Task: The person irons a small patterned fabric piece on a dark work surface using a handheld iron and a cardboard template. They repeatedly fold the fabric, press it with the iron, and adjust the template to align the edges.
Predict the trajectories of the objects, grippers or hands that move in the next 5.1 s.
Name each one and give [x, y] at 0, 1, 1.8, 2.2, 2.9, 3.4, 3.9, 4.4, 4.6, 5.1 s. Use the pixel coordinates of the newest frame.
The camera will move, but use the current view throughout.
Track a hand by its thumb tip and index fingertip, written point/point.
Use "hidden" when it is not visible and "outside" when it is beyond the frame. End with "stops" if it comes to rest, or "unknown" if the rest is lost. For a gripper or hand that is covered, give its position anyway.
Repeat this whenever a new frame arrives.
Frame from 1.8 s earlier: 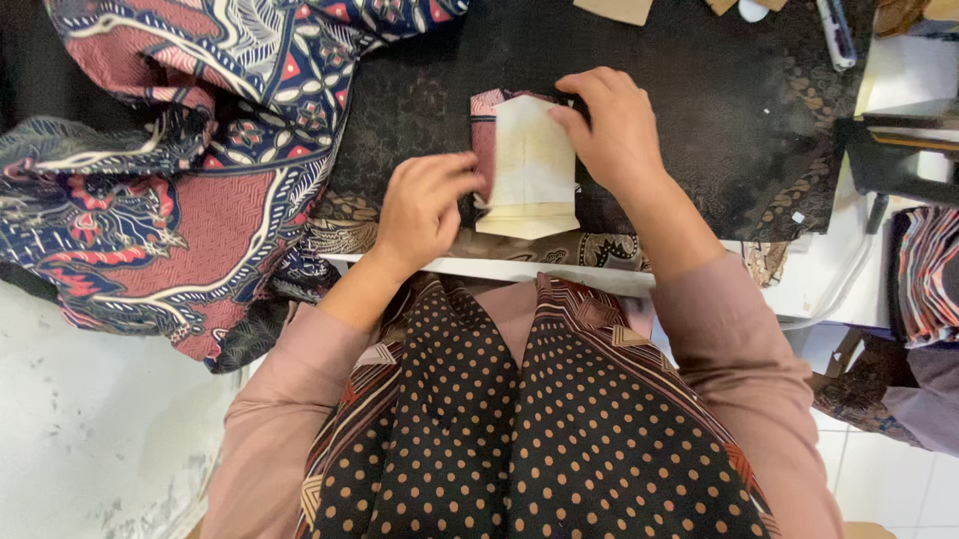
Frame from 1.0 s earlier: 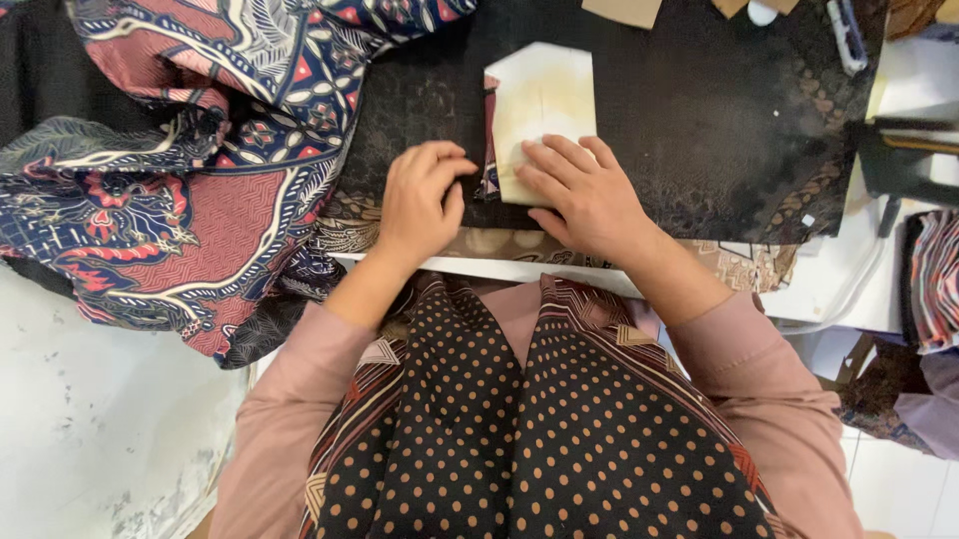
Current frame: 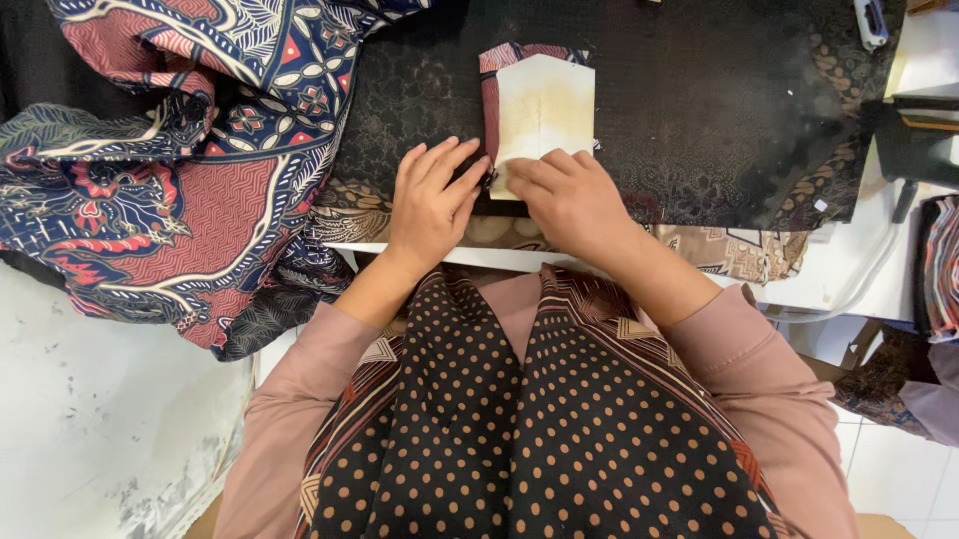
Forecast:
cream cardboard pocket template: [544, 126] [544, 131] [539, 127] [536, 130] [546, 123] [547, 137] [553, 123] [545, 128] [523, 126] [515, 125]
small patterned fabric piece: [491, 114] [492, 108] [489, 104] [488, 100] [478, 56] [480, 65] [481, 63] [481, 60] [481, 59] [455, 92]
left hand: [474, 192]/[485, 158] [477, 178]/[489, 138] [488, 171]/[492, 124] [495, 170]/[496, 114] [523, 140]/[530, 86] [526, 138]/[530, 90] [535, 141]/[531, 92] [531, 139]/[524, 99] [508, 141]/[501, 105] [460, 125]/[445, 89]
right hand: [533, 202]/[514, 183] [538, 200]/[516, 186] [537, 213]/[529, 152] [550, 201]/[525, 156] [549, 46]/[548, 13] [549, 80]/[540, 64] [827, 135]/[922, 104] [595, 196]/[591, 142] [530, 146]/[526, 102] [522, 155]/[519, 99]

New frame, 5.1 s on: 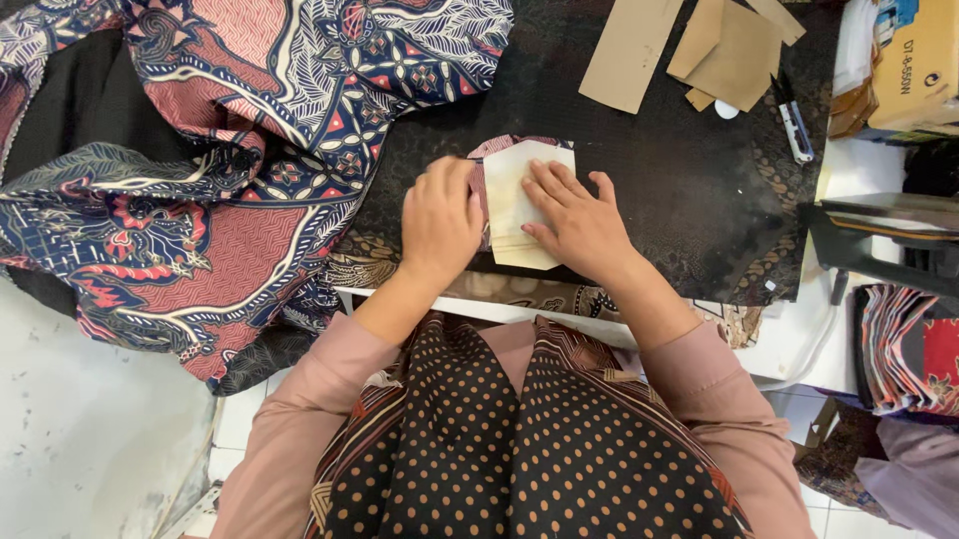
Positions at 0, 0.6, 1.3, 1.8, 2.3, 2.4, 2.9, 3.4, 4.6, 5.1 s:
cream cardboard pocket template: [524, 202] [531, 208] [539, 212] [550, 215] [556, 216] [558, 214] [559, 216] [539, 211] stops
small patterned fabric piece: [479, 172] [494, 178] [497, 153] [497, 152] [494, 161] [493, 160] [498, 160] [515, 142] [525, 149] [493, 174]
dark handheld iron: [887, 240] [887, 240] [887, 240] [887, 240] [887, 240] [887, 240] [750, 181] [638, 174] [639, 172] [612, 156]
left hand: [480, 198]/[470, 168] [496, 237]/[505, 211] [510, 217]/[520, 176] [523, 209]/[533, 164] [540, 191]/[556, 142] [541, 191]/[562, 145] [544, 195]/[567, 152] [512, 157]/[518, 138] [524, 164]/[521, 149] [492, 156]/[476, 137]
right hand: [529, 227]/[529, 181] [521, 244]/[528, 182] [555, 173]/[559, 135] [571, 173]/[558, 162] [835, 230]/[937, 277] [922, 276]/outside [722, 148]/[777, 151] [578, 149]/[622, 130] [582, 157]/[623, 136] [556, 144]/[596, 121]

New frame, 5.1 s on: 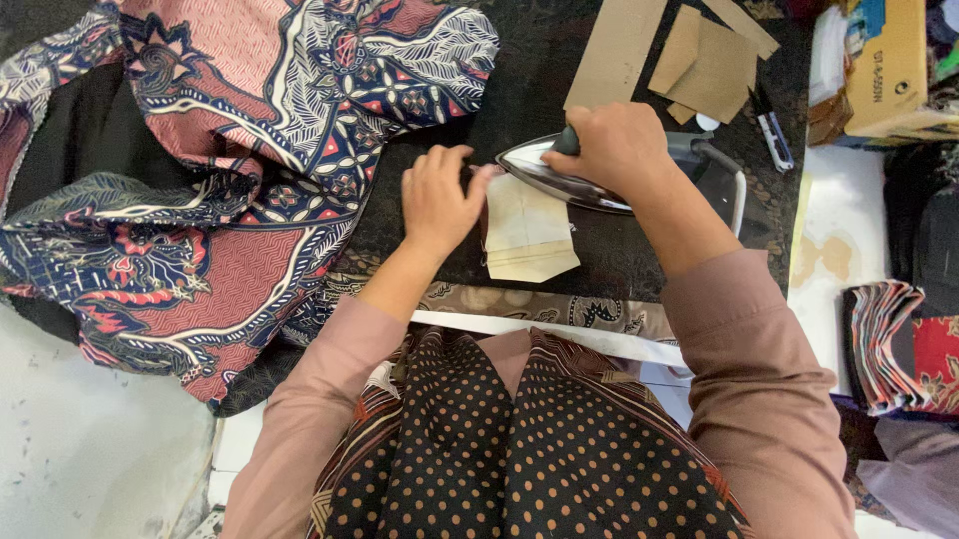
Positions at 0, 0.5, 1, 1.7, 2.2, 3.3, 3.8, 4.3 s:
small patterned fabric piece: [487, 192] [476, 211] [477, 208] [483, 208] [493, 211] stops
dark handheld iron: [599, 171] [588, 166] [575, 167] [585, 171] [584, 174] [620, 200] [909, 232] [888, 259]
left hand: [486, 174]/[470, 157] [461, 175]/[469, 177] [482, 220]/[472, 206] [488, 231]/[487, 202] [494, 231]/[485, 191] [506, 269]/[505, 247] [497, 240]/[494, 195] [492, 237]/[492, 190]
right hand: [546, 161]/[584, 138] [536, 165]/[572, 142] [525, 171]/[557, 147] [532, 172]/[567, 150] [538, 174]/[571, 151] [562, 180]/[597, 159] outside [691, 295]/[719, 275]

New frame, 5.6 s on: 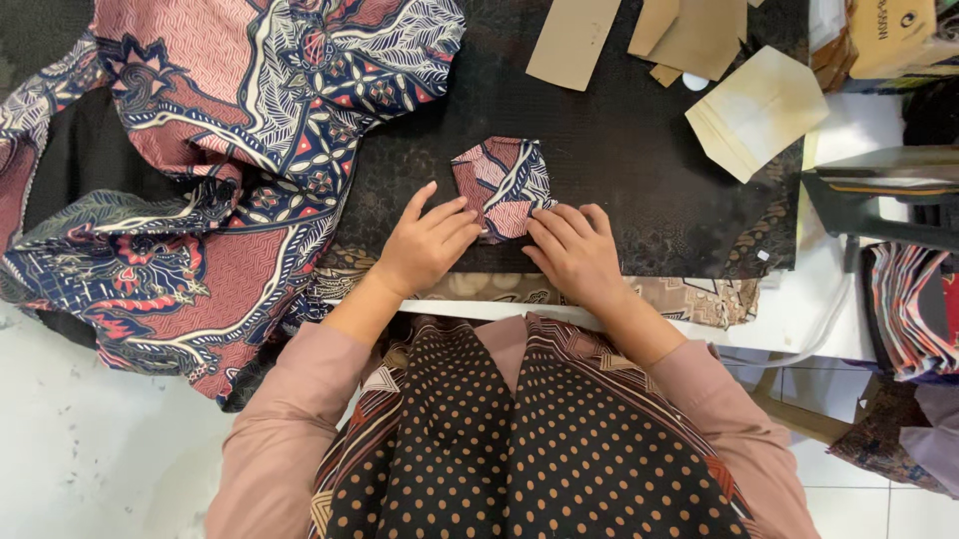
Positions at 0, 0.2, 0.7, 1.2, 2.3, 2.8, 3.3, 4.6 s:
small patterned fabric piece: [503, 187] [506, 196] [518, 199] [509, 191] [516, 190] [515, 201] [507, 183] [474, 166]
left hand: [469, 234]/[476, 224] [473, 202]/[478, 189] [478, 168]/[469, 162] [457, 172]/[448, 154] [479, 162]/[462, 148] [482, 165]/[468, 144] [458, 176]/[460, 163] [447, 211]/[434, 212]
right hand: [530, 244]/[529, 220] [549, 212]/[548, 191] [568, 143]/[562, 118] [547, 227]/[550, 196] [542, 146]/[541, 126] [487, 151]/[489, 138] [514, 124]/[518, 120] [515, 204]/[522, 186]

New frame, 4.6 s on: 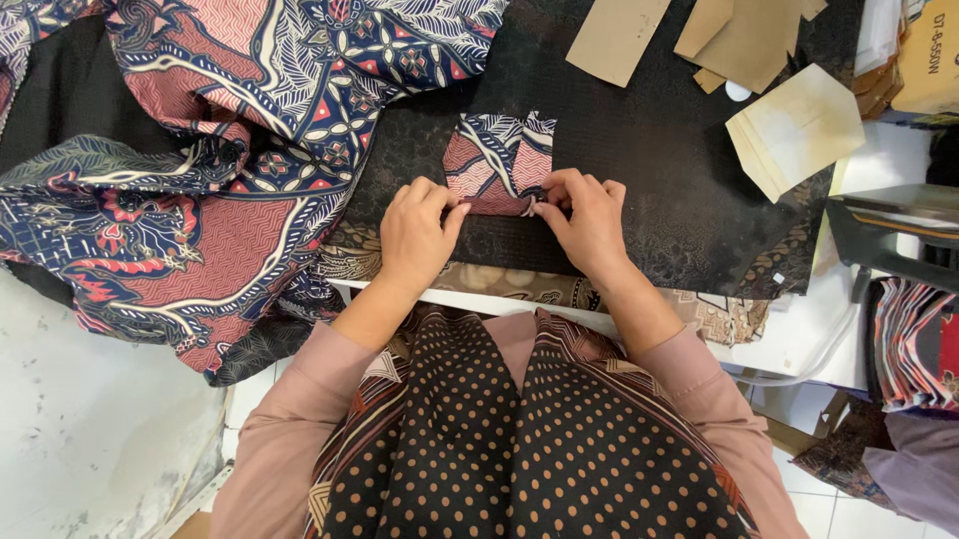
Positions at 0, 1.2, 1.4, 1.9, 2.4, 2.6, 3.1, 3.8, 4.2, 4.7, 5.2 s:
small patterned fabric piece: [499, 163] [501, 163] [502, 160] [515, 175] [537, 250] [532, 254] [533, 241] [535, 230] [529, 221] [519, 224] [518, 226]
left hand: [466, 209]/[452, 208] [477, 221]/[477, 205] [490, 237]/[497, 206] [506, 211]/[512, 202] [514, 233]/[519, 220] [510, 239]/[511, 227] [505, 210]/[502, 207] [503, 226]/[506, 199] [505, 240]/[517, 196] [475, 196]/[478, 182] [481, 191]/[479, 181]
right hand: [538, 208]/[548, 189] [535, 204]/[539, 196] [538, 212]/[540, 201] [556, 209]/[556, 201] [577, 216]/[581, 207] [573, 222]/[576, 218] [562, 190]/[563, 189] [550, 179]/[550, 174] [598, 194]/[595, 158] [550, 181]/[548, 163] [555, 173]/[555, 166]

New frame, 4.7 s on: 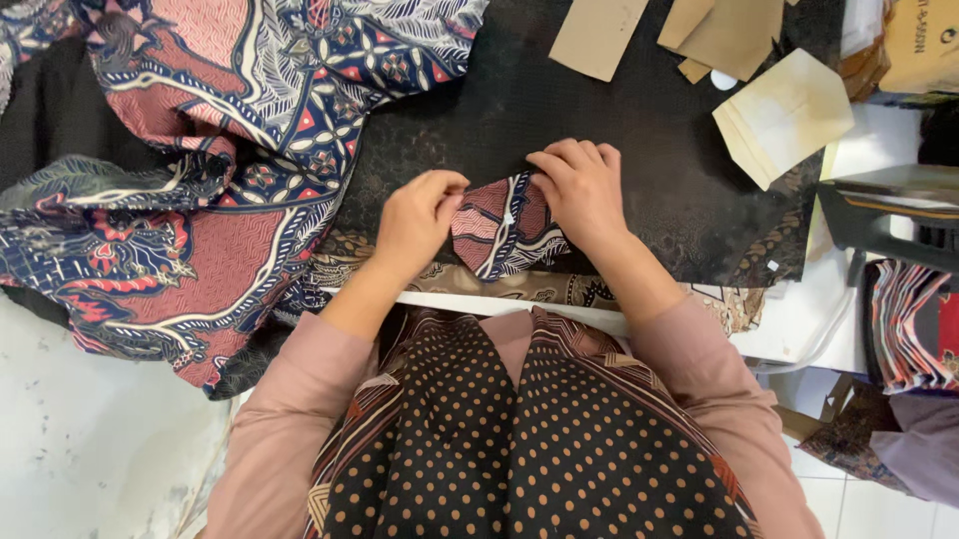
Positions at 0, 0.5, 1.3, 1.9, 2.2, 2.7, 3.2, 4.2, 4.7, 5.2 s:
small patterned fabric piece: [508, 226] [507, 229] [514, 165] [516, 168] [519, 170] [513, 167] [516, 166] [510, 180] [526, 212] [525, 213]
dark handheld iron: [892, 219] [892, 219] [892, 219] [892, 219] [910, 231] [658, 235] [592, 230] [809, 246] [936, 256] [936, 256]
left hand: [461, 200]/[464, 185] [467, 194]/[465, 185] [493, 246]/[504, 203] [504, 245]/[541, 204] [506, 248]/[544, 207] [498, 246]/[526, 204] [458, 248]/[471, 217] [563, 225]/[564, 169] [509, 150]/[520, 134] [500, 143]/[500, 133]
right hand: [538, 181]/[535, 163] [542, 173]/[541, 166] [569, 232]/[557, 207] [821, 227]/[887, 235] outside [597, 224]/[649, 216] [533, 232]/[571, 210] unknown

